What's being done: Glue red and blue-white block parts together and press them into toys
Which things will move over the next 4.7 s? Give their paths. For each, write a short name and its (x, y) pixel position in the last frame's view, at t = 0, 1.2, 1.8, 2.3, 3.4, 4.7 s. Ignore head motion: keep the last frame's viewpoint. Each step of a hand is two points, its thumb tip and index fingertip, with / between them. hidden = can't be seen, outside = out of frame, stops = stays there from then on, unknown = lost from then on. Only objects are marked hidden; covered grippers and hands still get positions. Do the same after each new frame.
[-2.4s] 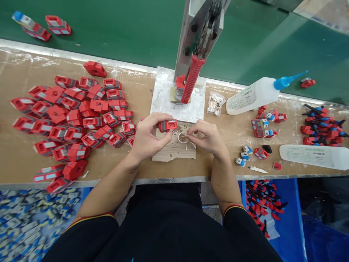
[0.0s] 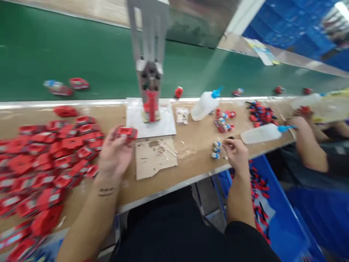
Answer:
red block shell: (128, 132) (156, 149) (154, 150) (152, 152) (203, 120) (119, 145)
blue-white block part: hidden (180, 149) (163, 148) (159, 149) (211, 119) (130, 151)
red block shell: (79, 84) (79, 84) (79, 84) (79, 84) (129, 64) hidden
left hand: (130, 136)/(121, 127) (154, 151)/(154, 138) (149, 152)/(156, 138) (157, 156)/(151, 154) (134, 68)/(131, 65) (135, 155)/(121, 133)
right hand: (223, 145)/(224, 143) (178, 160)/(182, 151) (164, 157)/(162, 151) (156, 158)/(158, 148) (203, 121)/(210, 111) (170, 157)/(178, 137)

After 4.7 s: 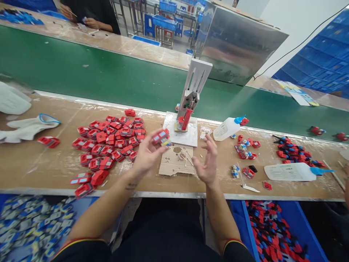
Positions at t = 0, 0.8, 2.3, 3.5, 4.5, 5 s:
red block shell: (160, 137) (174, 111) (177, 138) (178, 115) (183, 118) (183, 119)
blue-white block part: (165, 143) (177, 116) (178, 145) (177, 123) hidden hidden
red and blue-white block toy: (181, 122) hidden (169, 161) (198, 111) (218, 113) (218, 113)
red press lever: (187, 119) (187, 119) (209, 60) (209, 60) (197, 114) (194, 115)
left hand: (168, 147)/(163, 130) (181, 116)/(176, 107) (182, 144)/(183, 135) (181, 125)/(179, 114) (185, 126)/(184, 118) (186, 126)/(185, 117)
right hand: (190, 158)/(203, 141) (184, 131)/(180, 126) (175, 162)/(165, 150) (200, 103)/(202, 100) (196, 115)/(198, 120) (195, 117)/(201, 122)

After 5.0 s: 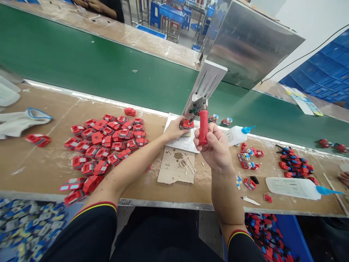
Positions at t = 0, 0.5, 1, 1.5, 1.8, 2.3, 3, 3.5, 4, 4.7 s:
red block shell: (130, 112) (130, 112) (130, 112) (133, 102) (168, 136) (169, 144) (173, 148) (180, 159) (180, 159) (177, 157)
cotton swab: hidden hidden hidden hidden hidden (186, 165) (196, 157) (189, 157) (188, 157) (196, 157)
red press lever: (203, 127) (197, 131) (194, 126) stops
left hand: (189, 131)/(189, 122) (187, 132)/(189, 122) (180, 128)/(183, 115) (136, 105)/(138, 103) (165, 133)/(162, 120) (168, 141)/(168, 140) (178, 153)/(173, 142) (186, 166)/(184, 157) (185, 166)/(184, 157) (183, 161)/(182, 155)
right hand: (205, 132)/(210, 134) (191, 140)/(201, 144) (213, 133)/(211, 132) (199, 165)/(200, 163) (187, 173)/(185, 172) (186, 168)/(185, 172) (197, 156)/(201, 157) (194, 157)/(198, 159) (191, 157)/(195, 159) (198, 157)/(202, 159)

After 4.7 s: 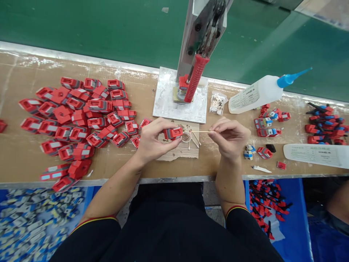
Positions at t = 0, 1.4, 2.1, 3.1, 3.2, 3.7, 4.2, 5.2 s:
red block shell: (173, 133) (176, 132) (175, 133) (175, 132) (175, 132) (174, 132) (174, 132) (166, 122)
cotton swab: (201, 132) (190, 133) (188, 133) (189, 135) (189, 135) (190, 133) (189, 134) hidden
left hand: (182, 137)/(180, 129) (185, 137)/(184, 130) (185, 138)/(183, 130) (182, 137)/(181, 130) (182, 137)/(181, 129) (181, 136)/(181, 129) (181, 136)/(180, 129) (168, 129)/(156, 107)
right hand: (204, 131)/(209, 134) (195, 133)/(201, 133) (191, 133)/(197, 134) (192, 136)/(198, 138) (191, 136)/(197, 138) (194, 134)/(199, 137) (193, 135)/(197, 138) (215, 143)/(215, 132)

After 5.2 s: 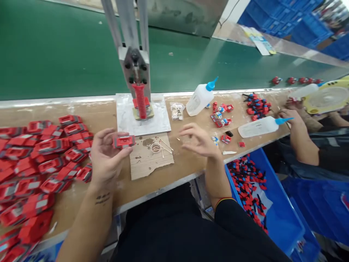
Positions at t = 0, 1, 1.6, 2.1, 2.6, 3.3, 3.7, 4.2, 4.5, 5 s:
red block shell: (125, 140) (156, 165) (150, 171) (150, 174) (145, 178) (147, 168) (143, 179) (98, 132) (112, 95) (120, 92)
blue-white block part: hidden (185, 151) (171, 172) (159, 178) (149, 192) (150, 182) (144, 196) (106, 142) (120, 102) (127, 99)
left hand: (132, 146)/(115, 131) (161, 175)/(155, 154) (150, 183)/(148, 159) (158, 184)/(153, 162) (158, 202)/(147, 169) (151, 195)/(144, 157) (142, 214)/(136, 170) (120, 144)/(100, 123) (131, 98)/(109, 94) (138, 97)/(120, 91)
right hand: (181, 145)/(177, 135) (190, 152)/(183, 145) (164, 188)/(165, 164) (158, 188)/(149, 172) (153, 197)/(163, 162) (153, 182)/(147, 160) (147, 193)/(141, 170) (153, 149)/(152, 123) (137, 129)/(133, 116) (147, 132)/(132, 117)

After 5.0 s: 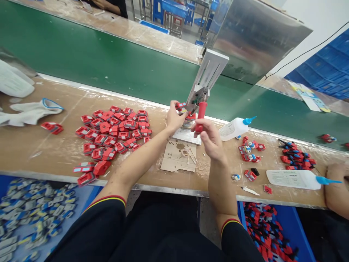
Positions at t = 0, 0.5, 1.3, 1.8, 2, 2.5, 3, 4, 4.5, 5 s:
red block shell: (190, 116) (190, 116) (177, 136) (204, 138) (214, 114) (209, 110) stops
blue-white block part: hidden hidden (194, 140) (230, 136) (229, 112) (228, 107) stops
red block shell: (180, 106) (175, 107) (172, 121) (171, 120) (172, 119) (183, 115) (188, 115) stops
blue-white block part: (182, 111) (178, 112) (173, 128) (171, 127) (172, 124) (182, 121) hidden hidden hidden hidden
red press lever: (201, 117) (230, 51) (230, 51) (230, 51) (230, 51) (230, 51) (229, 52) (202, 117) (199, 122) (193, 118)
left hand: (189, 113)/(180, 106) (185, 111)/(176, 105) (177, 131)/(171, 121) (177, 130)/(169, 117) (177, 125)/(170, 116) (186, 123)/(179, 112) (191, 123)/(188, 114) (192, 123)/(189, 114) (190, 124)/(190, 117) (186, 124)/(187, 111)
right hand: (199, 134)/(192, 122) (232, 76)/(238, 49) (180, 142)/(182, 136) (204, 146)/(210, 140) (215, 116)/(217, 113) (212, 108)/(215, 99) (215, 67)/(225, 40) (198, 115)/(207, 99) (192, 124)/(205, 128) (194, 124)/(198, 128)

